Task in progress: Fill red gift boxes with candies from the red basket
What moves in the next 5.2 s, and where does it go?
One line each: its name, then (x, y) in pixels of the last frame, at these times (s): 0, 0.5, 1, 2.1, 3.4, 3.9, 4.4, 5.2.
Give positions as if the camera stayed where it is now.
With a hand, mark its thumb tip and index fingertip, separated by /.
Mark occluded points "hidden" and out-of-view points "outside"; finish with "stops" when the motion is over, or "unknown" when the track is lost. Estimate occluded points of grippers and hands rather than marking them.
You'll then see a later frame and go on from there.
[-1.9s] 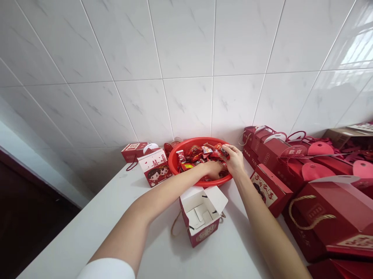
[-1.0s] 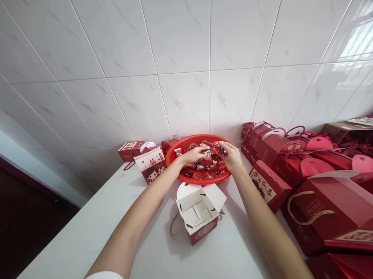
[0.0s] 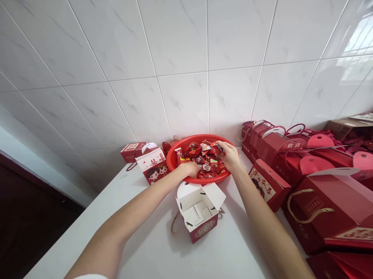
small red gift box with tan rope handles: (200, 215) (200, 215) (200, 215) (200, 215) (199, 221) (199, 224) (199, 225) (207, 218)
handful of red wrapped candies: (220, 149) (219, 148) (219, 149) (217, 149) (193, 221) hidden hidden hidden
left hand: (195, 180)/(198, 177) (201, 165)/(205, 158) (204, 162)/(205, 154) (201, 160)/(203, 149) (178, 210)/(186, 193) (187, 214)/(194, 192) (190, 216)/(189, 216) (205, 211)/(196, 201)
right hand: (217, 141)/(217, 143) (216, 141)/(216, 143) (215, 141)/(216, 144) (214, 141)/(213, 145) (209, 225)/(208, 208) (206, 242)/(192, 218) (202, 222)/(209, 213) (219, 201)/(226, 204)

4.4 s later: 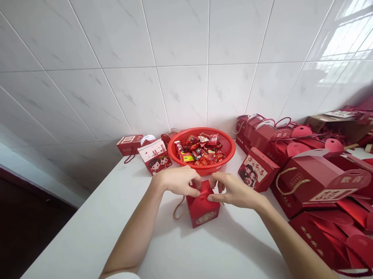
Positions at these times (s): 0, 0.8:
small red gift box with tan rope handles: (203, 205) (210, 198)
left hand: (197, 194)/(196, 195) (210, 190)/(200, 183)
right hand: (208, 198)/(213, 192) (226, 176)/(230, 181)

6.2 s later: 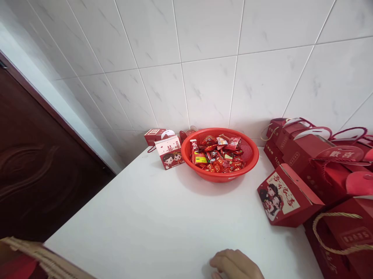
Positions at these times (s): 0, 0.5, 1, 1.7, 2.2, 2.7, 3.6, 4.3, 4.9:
small red gift box with red cord handles: hidden hidden (120, 195) (172, 186) (171, 187) (168, 196) (204, 206) (197, 208) (200, 210)
plain red tapered gift box: hidden hidden (77, 227) (140, 180) (139, 178) (138, 176) (133, 172) stops

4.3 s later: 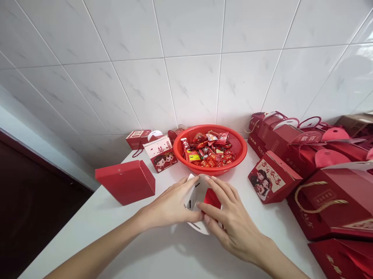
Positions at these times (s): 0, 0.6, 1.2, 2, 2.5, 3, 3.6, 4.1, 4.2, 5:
handful of pink and red wrapped candies: hidden hidden hidden hidden hidden hidden (224, 137) (222, 134) (226, 135) (233, 132)
left hand: (204, 215)/(204, 177) (208, 219)/(202, 178) (202, 220)/(203, 178) (201, 172)/(200, 168) unknown
right hand: (211, 213)/(200, 209) (229, 209)/(220, 188) (224, 217)/(221, 185) (234, 200)/(231, 185) (232, 189)/(228, 184) (232, 139)/(229, 139) (232, 131)/(233, 130) (226, 128)/(225, 133) (225, 128)/(224, 134) (231, 129)/(231, 132)

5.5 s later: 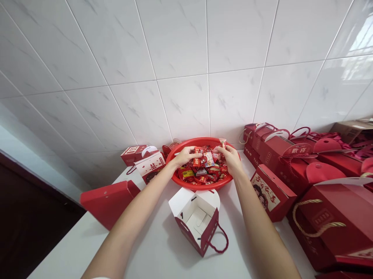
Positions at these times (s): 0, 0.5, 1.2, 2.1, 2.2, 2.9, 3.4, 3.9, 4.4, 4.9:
left hand: (206, 156)/(203, 153) (202, 149)/(199, 146) (205, 171)/(207, 172) (210, 172)/(217, 167) (207, 167)/(214, 161) (205, 152)/(203, 151) (203, 149)/(201, 144) (215, 164)/(218, 161) (214, 178)/(222, 174) (207, 156)/(212, 149)

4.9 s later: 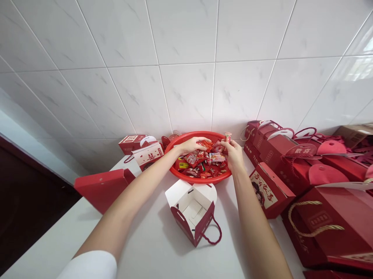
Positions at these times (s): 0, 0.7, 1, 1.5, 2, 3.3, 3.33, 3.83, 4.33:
handful of pink and red wrapped candies: (226, 141) (225, 142) (225, 142) (226, 142) (224, 142) (223, 141) (223, 141) (234, 144) (233, 143)
left hand: (207, 150)/(213, 143) (206, 150)/(212, 146) (206, 178)/(213, 177) (214, 163)/(207, 161) (211, 158)/(209, 157) (217, 145)/(218, 132) (218, 145)/(219, 132) (213, 171)/(218, 167) (202, 179)/(204, 176)

